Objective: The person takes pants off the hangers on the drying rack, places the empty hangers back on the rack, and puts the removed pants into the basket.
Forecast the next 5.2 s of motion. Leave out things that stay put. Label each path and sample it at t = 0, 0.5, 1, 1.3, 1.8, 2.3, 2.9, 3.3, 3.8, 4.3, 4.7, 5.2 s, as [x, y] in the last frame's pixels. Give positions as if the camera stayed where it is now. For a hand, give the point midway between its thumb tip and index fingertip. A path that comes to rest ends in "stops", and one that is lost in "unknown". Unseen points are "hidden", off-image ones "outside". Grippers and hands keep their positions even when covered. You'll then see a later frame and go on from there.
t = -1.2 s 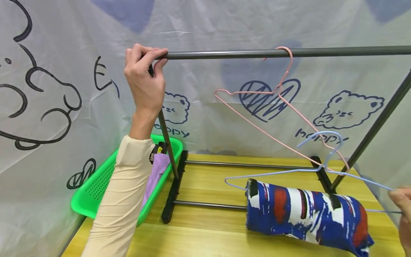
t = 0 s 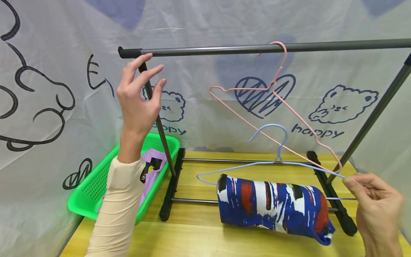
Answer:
blue patterned pants: [275, 206] [264, 200] [257, 192] [255, 190] [253, 192] [255, 197] [257, 198] [254, 195] [250, 195] [250, 194] stops
light blue hanger: [277, 171] [266, 166] [260, 160] [260, 157] [253, 158] [253, 162] [252, 160] [248, 158] [243, 157] [237, 156] [235, 155] [232, 154]
left hand: [165, 75] [176, 119] [186, 150] [199, 165] [220, 175] [223, 180] [223, 179] [219, 174] stops
right hand: [337, 175] [326, 173] [318, 167] [319, 163] [313, 163] [318, 165] [318, 167] [314, 169] [306, 169] [298, 168] [294, 168] [293, 169]

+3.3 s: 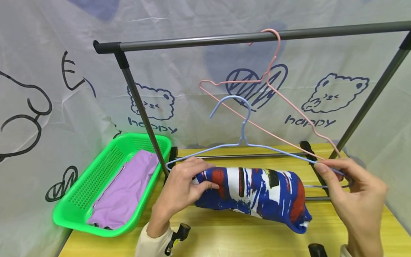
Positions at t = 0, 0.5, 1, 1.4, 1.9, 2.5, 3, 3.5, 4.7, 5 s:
blue patterned pants: [252, 193] [248, 193] [248, 192] [248, 191] [248, 189] [246, 188] [246, 187] [243, 185] [241, 182] [231, 179]
light blue hanger: [244, 155] [238, 154] [233, 154] [230, 153] [227, 152] [221, 152] [219, 153] [218, 153] [235, 147] [236, 144]
left hand: [215, 173] [215, 174] [215, 173] [215, 172] [215, 171] [214, 170] [214, 170] [213, 168] [206, 167] [199, 164]
right hand: [312, 162] [304, 163] [295, 163] [291, 163] [291, 164] [284, 165] [280, 165] [276, 165] [288, 159] [291, 159]

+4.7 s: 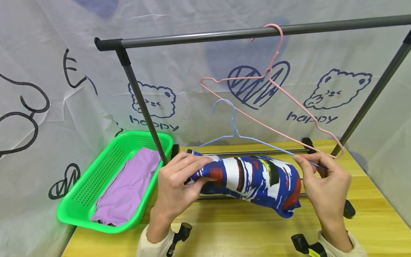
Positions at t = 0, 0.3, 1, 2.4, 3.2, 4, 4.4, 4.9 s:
blue patterned pants: [244, 179] [235, 176] [219, 170] [210, 170] [211, 170] [211, 170] stops
light blue hanger: [238, 144] [239, 142] [246, 139] [256, 124] [266, 102] [252, 103] [249, 105] [248, 106]
left hand: [209, 164] [202, 162] [185, 158] [178, 158] [178, 158] stops
right hand: [291, 157] [293, 156] [301, 154] [311, 151] [320, 138] [299, 129] [294, 135] [309, 143]

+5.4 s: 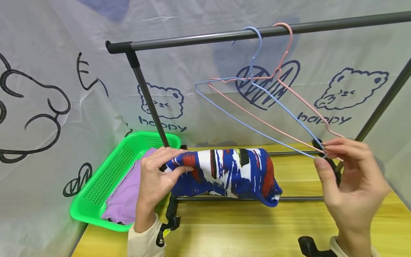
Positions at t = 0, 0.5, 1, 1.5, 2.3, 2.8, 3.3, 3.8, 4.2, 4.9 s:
blue patterned pants: [222, 173] [222, 173] [221, 174] [222, 178] [226, 180] [223, 180] [220, 175] [212, 175] [189, 178] [126, 185]
left hand: [190, 159] [190, 158] [191, 158] [193, 162] [201, 164] [203, 170] [201, 175] [196, 179] [176, 182] [118, 190]
right hand: [315, 153] [284, 154] [261, 160] [246, 168] [242, 173] [242, 175] [241, 174] [231, 176] [209, 177] [152, 172]

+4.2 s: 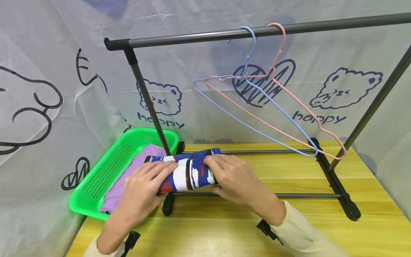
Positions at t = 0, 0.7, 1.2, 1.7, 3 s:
blue patterned pants: [186, 172] [125, 178] [106, 166] [121, 166] [132, 180]
left hand: [174, 176] [117, 183] [105, 178] [119, 177] [131, 179]
right hand: [206, 172] [150, 165] [131, 154] [137, 154] [135, 165]

